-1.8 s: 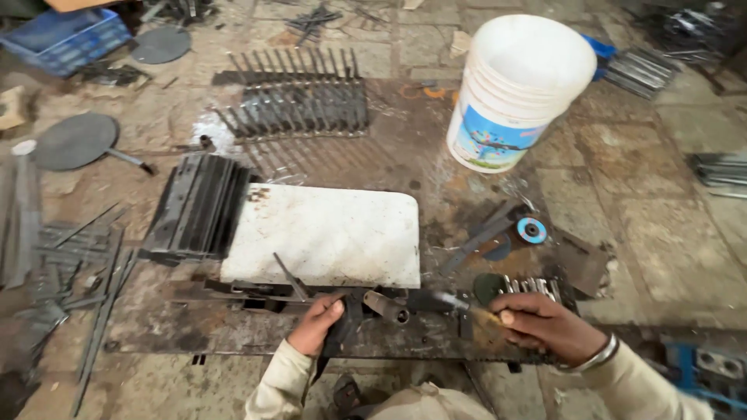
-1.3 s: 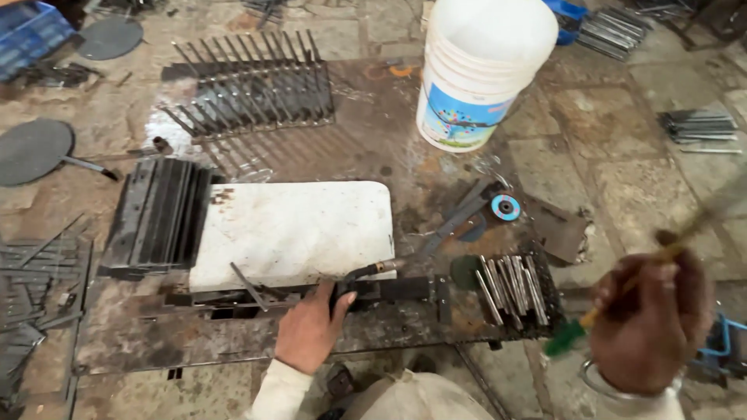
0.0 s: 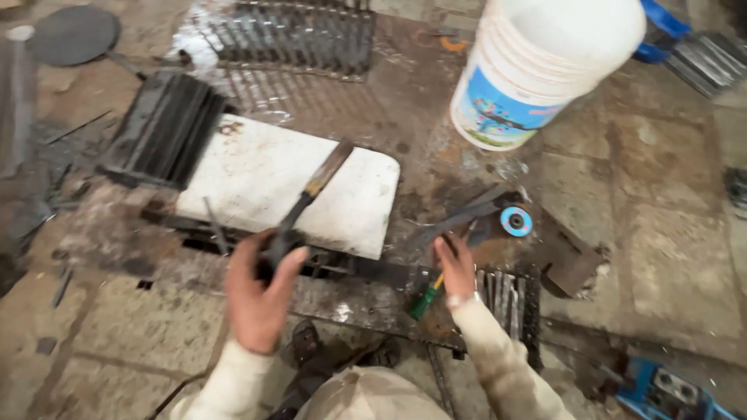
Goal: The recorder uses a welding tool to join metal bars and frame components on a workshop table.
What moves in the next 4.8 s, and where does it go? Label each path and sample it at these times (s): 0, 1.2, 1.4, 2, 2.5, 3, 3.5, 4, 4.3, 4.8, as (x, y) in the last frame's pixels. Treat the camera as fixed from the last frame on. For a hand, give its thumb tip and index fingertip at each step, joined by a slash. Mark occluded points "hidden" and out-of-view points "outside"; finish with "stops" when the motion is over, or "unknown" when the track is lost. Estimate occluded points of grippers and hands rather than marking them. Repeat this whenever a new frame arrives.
black welding torch with cable: (292, 222) (520, 193) (375, 178) (294, 219) (287, 227) (282, 231) (280, 228) (281, 230) (282, 231) (284, 222)
left hand: (305, 252)/(281, 236) (259, 297)/(264, 298) (303, 312)/(301, 311) (320, 320)/(315, 300) (325, 284)/(325, 247) (334, 277)/(332, 247) stops
right hand: (438, 247)/(438, 239) (535, 120)/(543, 143) (382, 180)/(400, 191) (303, 223)/(319, 211) (296, 232)/(310, 217) (294, 234)/(307, 218) (290, 230)/(304, 216) (290, 232)/(302, 216) (291, 235)/(303, 218) (295, 226)/(309, 215)

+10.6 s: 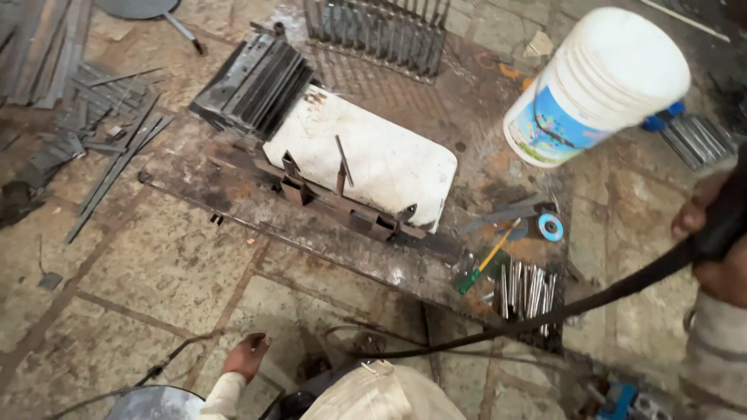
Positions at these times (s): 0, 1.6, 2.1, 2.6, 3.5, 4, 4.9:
black welding torch with cable: (726, 216) (485, 207) stops
T-handle clamp screw: (344, 161) (344, 161) (344, 161) (344, 161) (350, 150) (353, 152) (358, 155)
right hand: outside/(718, 213) (473, 212)/(493, 210) (479, 237)/(497, 233) (445, 242)/(449, 228) (345, 162)/(357, 153) (348, 172)/(346, 168) (343, 237)/(370, 222)

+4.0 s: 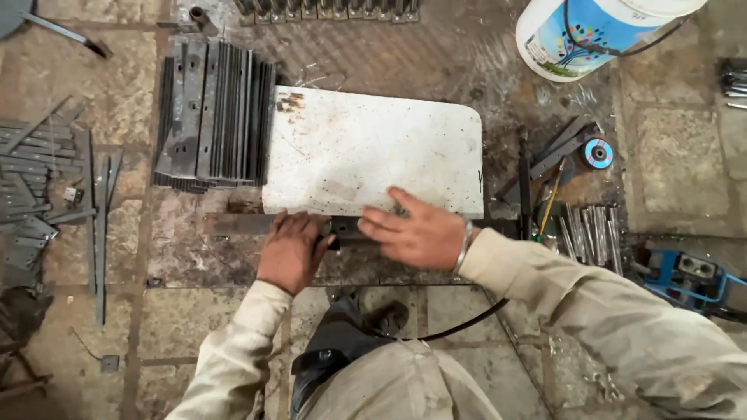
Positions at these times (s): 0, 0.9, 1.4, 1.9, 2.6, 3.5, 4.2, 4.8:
flat steel bar with two welded pins: hidden (393, 222) (393, 222) (393, 222) (393, 222) (393, 222) (393, 222) (390, 193)
T-handle clamp screw: (391, 223) (402, 231) (412, 230) (405, 220) stops
small steel spacer block: hidden hidden (396, 245) (399, 263) (402, 259) (402, 259) hidden hidden
left hand: (333, 238)/(322, 222) (387, 251)/(409, 204) (418, 247)/(392, 230) (336, 244)/(312, 219) (343, 229)/(321, 215) (276, 261)/(280, 273) (340, 176)/(338, 172) (371, 193)/(368, 197)
right hand: (397, 252)/(391, 247) (385, 262)/(404, 232) (390, 244)/(398, 240) (409, 273)/(416, 262) (473, 235)/(486, 219) (473, 258)/(468, 267) (448, 187)/(451, 177) (409, 199)/(404, 197)

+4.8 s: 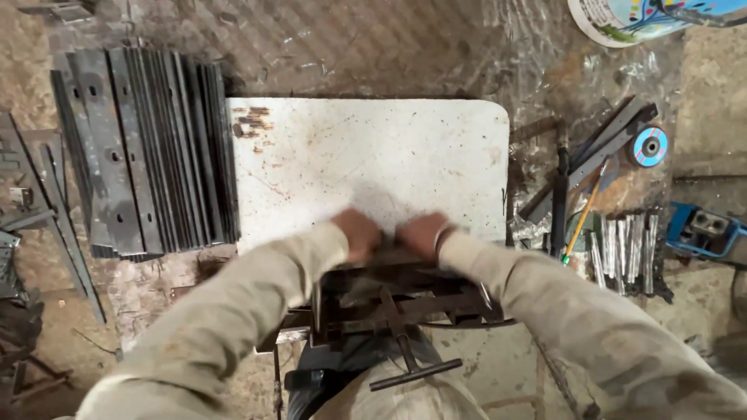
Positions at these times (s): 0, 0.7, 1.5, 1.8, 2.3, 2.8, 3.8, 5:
flat steel bar with two welded pins: (388, 249) (369, 115) (354, 118) (357, 121) (364, 127) (382, 124) (386, 157) outside
left hand: (365, 251)/(361, 250) (358, 133)/(334, 119) (303, 209)/(273, 224) (304, 213)/(276, 222) (305, 213)/(296, 210) (312, 198)/(302, 195) (316, 155)/(302, 164) (335, 178)/(336, 158)
right hand: (411, 246)/(404, 240) (448, 182)/(459, 178) (435, 187)/(453, 186) (435, 190)/(451, 187) (435, 196)/(443, 195) (444, 205)/(455, 200) (477, 180)/(489, 182) outside

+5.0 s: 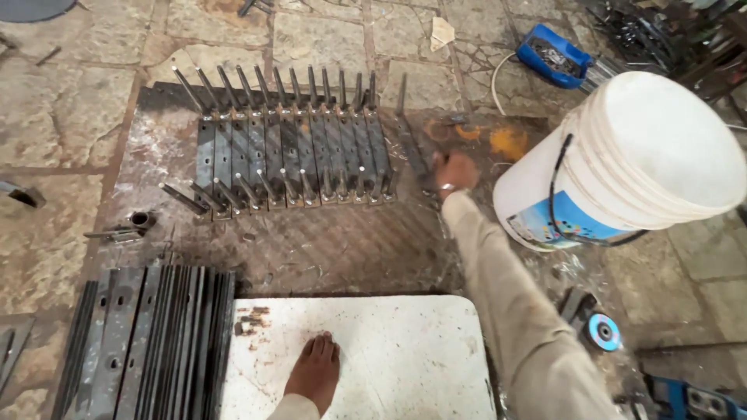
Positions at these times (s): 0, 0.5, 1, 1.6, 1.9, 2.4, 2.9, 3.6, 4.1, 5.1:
flat steel bar with two welded pins: (414, 152) (392, 150) (394, 152) (394, 152) (394, 152) (394, 152) (394, 152) (394, 152) (394, 152) hidden
flat slotted steel bar: hidden hidden hidden hidden hidden (107, 373) (107, 373) outside outside outside
left hand: (330, 366)/(331, 344) (331, 365)/(333, 343) (332, 355)/(333, 340) outside outside (175, 411)/(152, 419) (159, 419)/(141, 413) outside outside outside
right hand: (435, 155)/(447, 161) (406, 172)/(420, 175) (439, 348)/(439, 297) outside outside outside outside outside outside outside

